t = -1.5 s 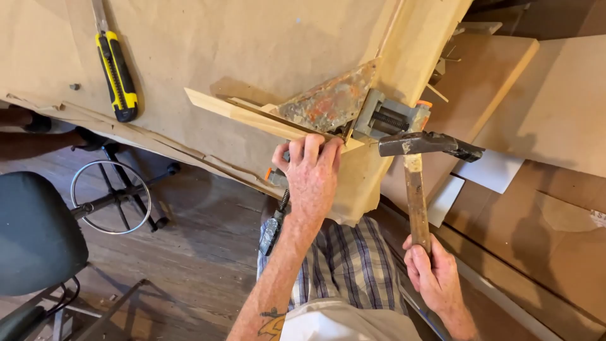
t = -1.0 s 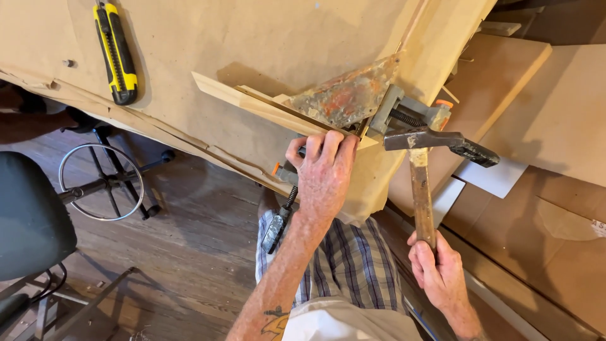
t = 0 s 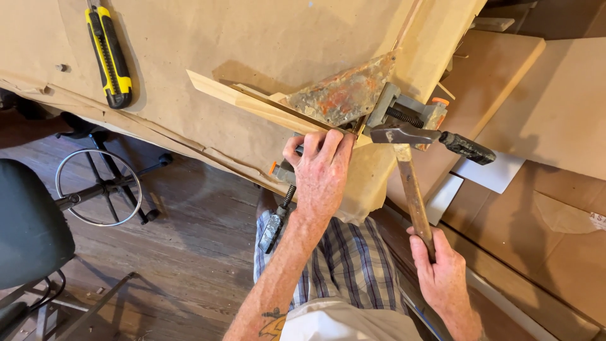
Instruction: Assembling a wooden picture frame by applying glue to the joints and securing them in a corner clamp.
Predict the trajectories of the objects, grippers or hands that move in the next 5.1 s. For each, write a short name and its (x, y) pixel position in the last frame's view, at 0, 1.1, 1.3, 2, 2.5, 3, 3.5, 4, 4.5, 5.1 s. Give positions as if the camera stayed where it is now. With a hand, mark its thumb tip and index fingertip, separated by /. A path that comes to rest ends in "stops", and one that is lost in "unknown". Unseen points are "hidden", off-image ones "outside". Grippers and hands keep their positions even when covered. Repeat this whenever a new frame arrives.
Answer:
wooden-handled hammer: (408, 173) (405, 176) (405, 175) (396, 181) (393, 182) (398, 182) (400, 181) (408, 182) (430, 189) (445, 199)
left hand: (336, 138)/(348, 141) (330, 133)/(344, 140) (328, 132)/(344, 141) (335, 132)/(346, 137) (339, 131)/(346, 134) (339, 129)/(343, 139) (338, 130)/(345, 137) (336, 131)/(345, 140) (361, 155)/(353, 81) (349, 136)/(341, 65)
right hand: (416, 241)/(410, 233) (415, 245)/(413, 233) (416, 245)/(415, 232) (412, 250)/(420, 232) (410, 252)/(417, 232) (413, 254)/(420, 236) (417, 256)/(421, 239) (422, 259)/(425, 240) (439, 266)/(438, 242) (452, 283)/(442, 259)

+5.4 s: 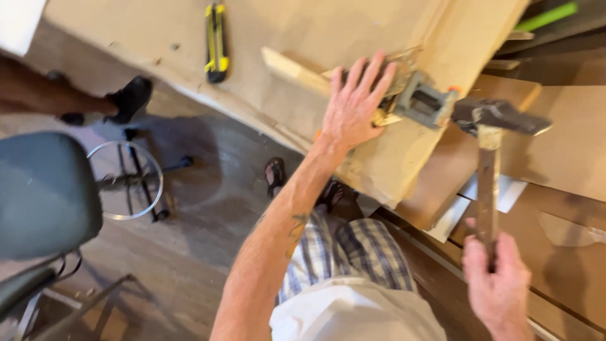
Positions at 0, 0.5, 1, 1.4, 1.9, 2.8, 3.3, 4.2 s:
wooden-handled hammer: (488, 170) (424, 165) (421, 161) (429, 161) (455, 171) (437, 159) (453, 170) (465, 170)
right hand: (476, 244)/(473, 225) (429, 222)/(427, 216) (429, 216)/(428, 212) (434, 216)/(434, 213) (446, 224)/(445, 218) (436, 219)/(434, 211) (442, 223)/(442, 215) (453, 224)/(447, 212)

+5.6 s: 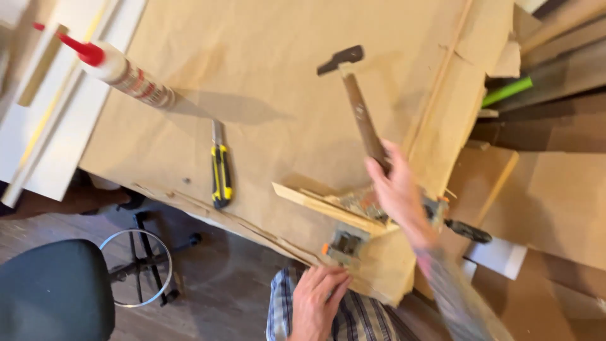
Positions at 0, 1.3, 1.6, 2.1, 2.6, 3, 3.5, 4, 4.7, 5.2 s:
paint-stained triangular block: (362, 201) (362, 201) (362, 201) (362, 201) (362, 201) (362, 201) (362, 201) (362, 201) (362, 201) (396, 200)
gray corner clamp with black handles: (355, 242) (394, 220) (395, 223) (393, 227) (394, 226) (394, 228) (393, 227) (392, 228) (393, 222) (393, 222)
left hand: (351, 279)/(347, 278) (340, 285)/(333, 304) (339, 292)/(327, 309) (343, 309)/(329, 324) (332, 316)/(317, 305) (317, 309)/(337, 318) (328, 324)/(312, 317) (313, 307)/(335, 308) (376, 234)/(357, 198) (388, 224)/(377, 187)
right hand: (370, 160)/(376, 141) (436, 238)/(455, 248) (447, 237)/(464, 248) (461, 240)/(467, 242) (469, 232)/(477, 254) (464, 253)/(477, 242) (474, 233)/(465, 253) (468, 256)/(476, 242) (476, 261)/(492, 236) (474, 257)/(488, 234)

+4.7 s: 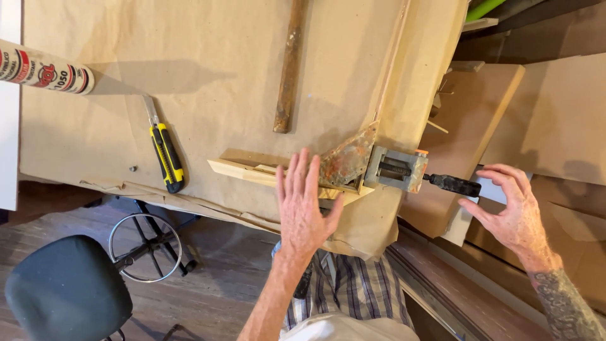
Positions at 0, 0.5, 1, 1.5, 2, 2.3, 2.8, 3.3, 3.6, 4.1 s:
paint-stained triangular block: (347, 161) (348, 155) (327, 100) (319, 117) stops
L-shaped gold frame section: (380, 106) (380, 106) (380, 106) (373, 130) (359, 112) hidden hidden hidden hidden outside
left hand: (343, 192)/(314, 156) (353, 180)/(332, 140) (335, 133)/(318, 97) (337, 208)/(327, 175) (296, 175)/(265, 132) unknown
right hand: (462, 202)/(480, 173) (460, 199)/(476, 171) (408, 120)/(388, 107) (388, 107)/(378, 107) (407, 29)/(376, 11) (439, 26)/outside (488, 276)/(483, 260) outside outside outside

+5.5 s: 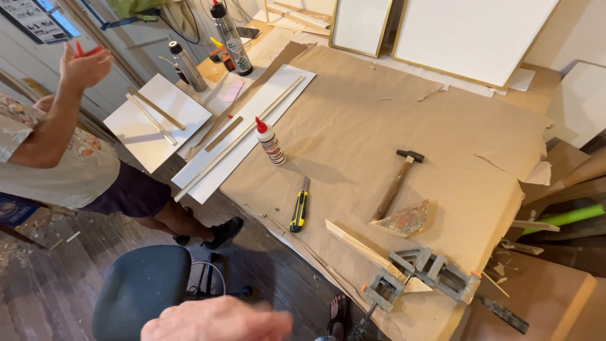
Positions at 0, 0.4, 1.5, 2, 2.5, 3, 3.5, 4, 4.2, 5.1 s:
yellow and black utility knife: (300, 208) (300, 208) (300, 208) (300, 208) (300, 208) (300, 208) (300, 208) (300, 208) (300, 208) (346, 220)
L-shaped gold frame section: hidden hidden (418, 315) (428, 340) (393, 316) (286, 207) (277, 180) (285, 171) (283, 160) (313, 153)
left hand: (250, 321)/(286, 318) outside (322, 288)/(306, 330) (397, 336)/(382, 306) unknown

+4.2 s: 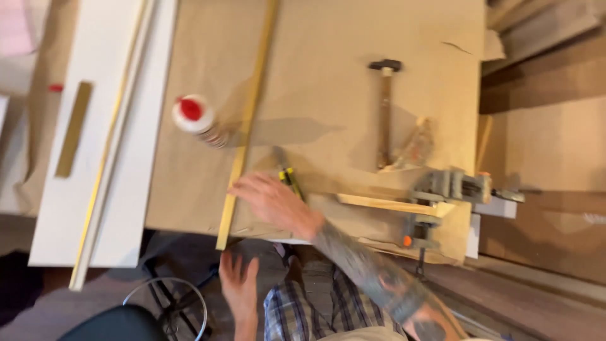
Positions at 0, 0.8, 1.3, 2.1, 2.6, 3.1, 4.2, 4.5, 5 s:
yellow and black utility knife: (289, 180) (407, 206) (544, 245) (483, 244) (483, 247) (485, 246) (460, 263) (475, 253) (476, 249)
L-shaped gold frame section: (242, 147) (316, 129) stops
left hand: (252, 262)/(225, 255) (379, 275)/(372, 256) (413, 227)/(425, 206) (411, 224)/(420, 209) stops
right hand: (254, 199)/(230, 190) (400, 204)/(409, 194) (505, 237)/(511, 231) (458, 225)/(464, 219) (455, 229)/(457, 223) (460, 232)/(461, 225) (448, 241)/(449, 235) (447, 234)/(450, 223) (450, 233)/(450, 224)

